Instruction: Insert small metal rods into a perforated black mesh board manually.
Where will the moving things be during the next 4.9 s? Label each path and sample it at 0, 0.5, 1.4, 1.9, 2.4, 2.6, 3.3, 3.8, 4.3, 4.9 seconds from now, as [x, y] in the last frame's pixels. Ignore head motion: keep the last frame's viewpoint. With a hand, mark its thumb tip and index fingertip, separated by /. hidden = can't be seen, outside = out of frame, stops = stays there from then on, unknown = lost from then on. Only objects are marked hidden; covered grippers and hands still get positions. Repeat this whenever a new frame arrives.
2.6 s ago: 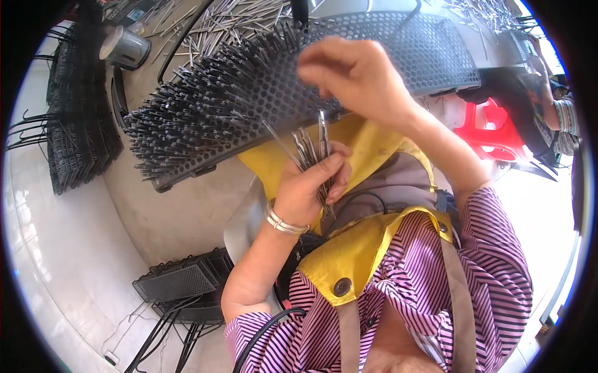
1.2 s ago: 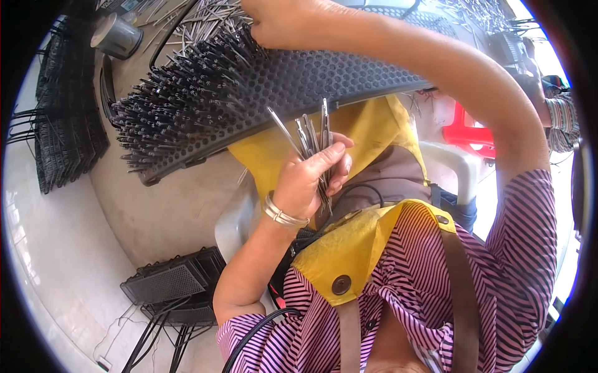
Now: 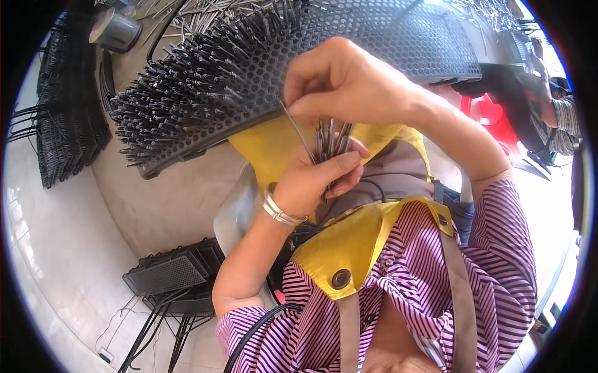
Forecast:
bundle of metal rods: [329, 149] [320, 145] [313, 196] [313, 187] [315, 164] [304, 170] [303, 182] [282, 187] [287, 184] [290, 182]
few metal rods: hidden hidden hidden hidden hidden hidden [327, 159] [321, 77] [267, 22] hidden
left hand: [355, 153]/[362, 154] [349, 153]/[355, 146] [336, 200]/[333, 191] [324, 185]/[327, 178] [329, 164]/[333, 158] [321, 167]/[326, 161] [327, 185]/[328, 172] [297, 178]/[303, 171] [301, 178]/[307, 171] [304, 179]/[311, 173]
right hand: [300, 117]/[297, 107] [296, 4]/outside [266, 50]/[260, 45] [234, 47]/[234, 42] [220, 34]/[219, 30] [223, 28]/[222, 23] [320, 167]/[320, 167] [338, 50]/[334, 50] outside/[278, 1] [239, 15]/[246, 10]

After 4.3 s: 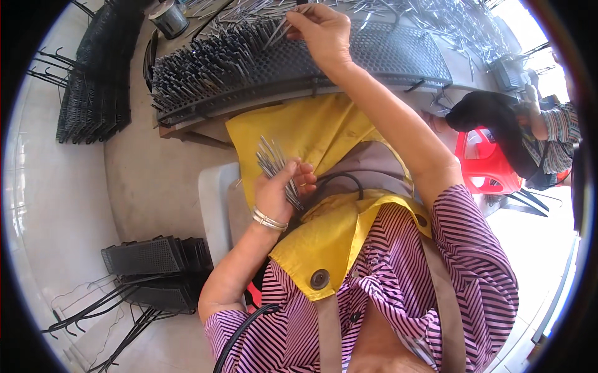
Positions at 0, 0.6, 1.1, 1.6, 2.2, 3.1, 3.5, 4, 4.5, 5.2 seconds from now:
few metal rods: hidden hidden hidden hidden [309, 150] [301, 46] [278, 36] [273, 30] hidden hidden
left hand: [290, 163]/[297, 161] [293, 166]/[300, 164] [296, 165]/[302, 162] [299, 166]/[307, 160] [300, 162]/[311, 156] [290, 162]/[298, 162] stops
right hand: [289, 15]/[290, 17] [262, 24]/[268, 22] [263, 30]/[266, 29] [280, 51]/[287, 43] [302, 144]/[305, 149] [308, 26]/[309, 29] [279, 25]/[281, 24] [267, 30]/[267, 28] [248, 37]/[253, 30] [251, 34]/[250, 33]

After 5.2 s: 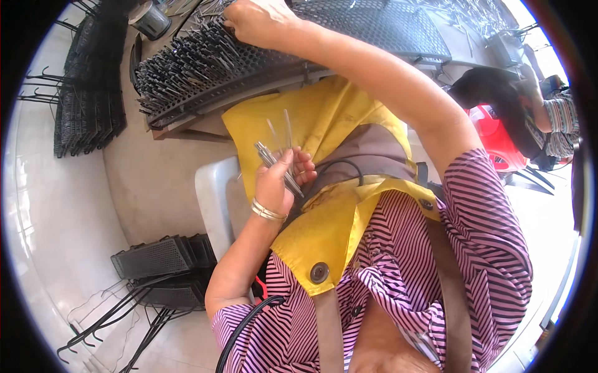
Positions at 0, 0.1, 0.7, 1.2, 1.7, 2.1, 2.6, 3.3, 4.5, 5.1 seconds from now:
few metal rods: hidden hidden hidden hidden hidden hidden [288, 65] [241, 24] hidden hidden
left hand: [286, 150]/[296, 151] [285, 150]/[296, 151] [284, 149]/[293, 147] [283, 149]/[293, 150] [282, 150]/[291, 150] [284, 150]/[297, 150] [273, 151]/[285, 151] [282, 149]/[294, 151] [304, 157]/[316, 150] [290, 152]/[302, 146]
right hand: [232, 26]/[231, 25] [233, 20]/[234, 19] [227, 22]/[226, 20] [230, 24]/[224, 22] [221, 36]/[219, 29] [283, 126]/[289, 126] [306, 35]/[308, 45] [239, 24]/[247, 20] [289, 154]/[293, 155] [304, 82]/[302, 82]

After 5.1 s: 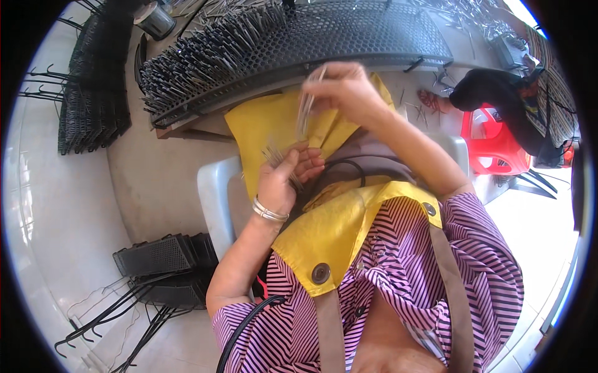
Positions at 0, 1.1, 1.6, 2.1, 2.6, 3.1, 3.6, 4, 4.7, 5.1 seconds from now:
bundle of metal rods: [281, 165] [282, 167] [282, 165] [283, 165] [282, 165] [288, 163] [291, 171] [299, 159] [304, 160] [306, 158]
few metal rods: [307, 103] [257, 30] [244, 29] hidden hidden hidden hidden hidden hidden hidden
few metal rods: hidden hidden hidden hidden hidden hidden hidden [300, 103] [250, 35] hidden
left hand: [294, 151]/[306, 146] [291, 151]/[303, 145] [291, 151]/[303, 145] [291, 150]/[303, 145] [290, 152]/[304, 145] [296, 153]/[309, 141] [305, 156]/[319, 146] [302, 155]/[313, 152] [302, 152]/[313, 150] [307, 150]/[317, 149]
right hand: [308, 82]/[306, 82] [254, 25]/[261, 23] [239, 35]/[250, 28] [246, 31]/[248, 25] [244, 35]/[254, 35] [262, 53]/[267, 49] [287, 146]/[293, 146] [298, 75]/[302, 84] [247, 26]/[257, 24] [237, 35]/[248, 28]

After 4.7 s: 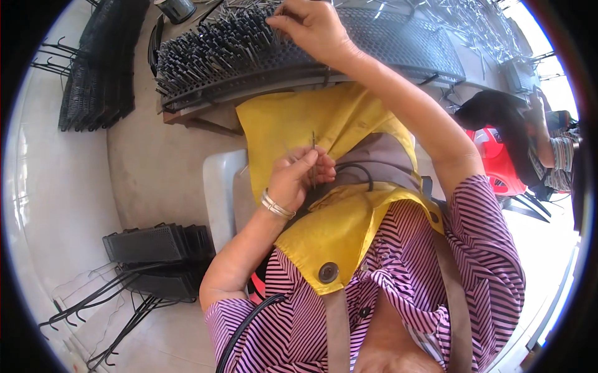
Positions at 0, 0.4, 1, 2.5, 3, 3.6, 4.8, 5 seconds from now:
bundle of metal rods: [312, 160] [315, 159] [308, 156] [297, 159] [297, 157] [296, 152] hidden hidden
right hand: [273, 20]/[283, 20] [262, 27]/[273, 22] [252, 31]/[262, 26] [299, 26]/[311, 23] [263, 8]/[279, 6] [263, 71]/[271, 60] [252, 45]/[258, 36] [255, 50]/[266, 46]

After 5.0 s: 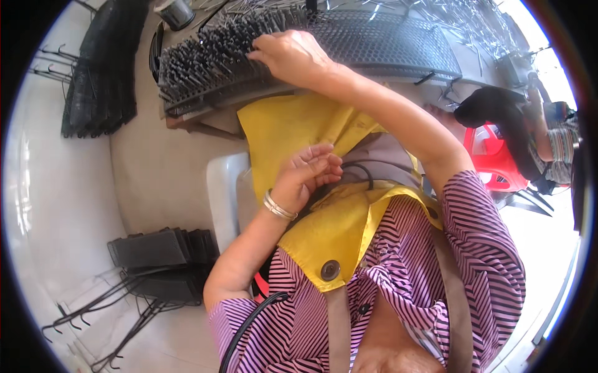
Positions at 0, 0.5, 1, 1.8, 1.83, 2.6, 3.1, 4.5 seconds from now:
large bundle of metal rods: hidden hidden hidden hidden hidden outside outside [364, 90]
left hand: [324, 161]/[331, 149] [315, 154]/[324, 142] outside outside outside outside outside [369, 130]/[368, 105]
right hand: [255, 58]/[265, 53] [440, 3]/[434, 5] [441, 43]/[439, 48] [436, 55]/[438, 54] [436, 55]/[438, 54] [438, 57]/[439, 57] [434, 52]/[435, 53] [396, 29]/[377, 19]

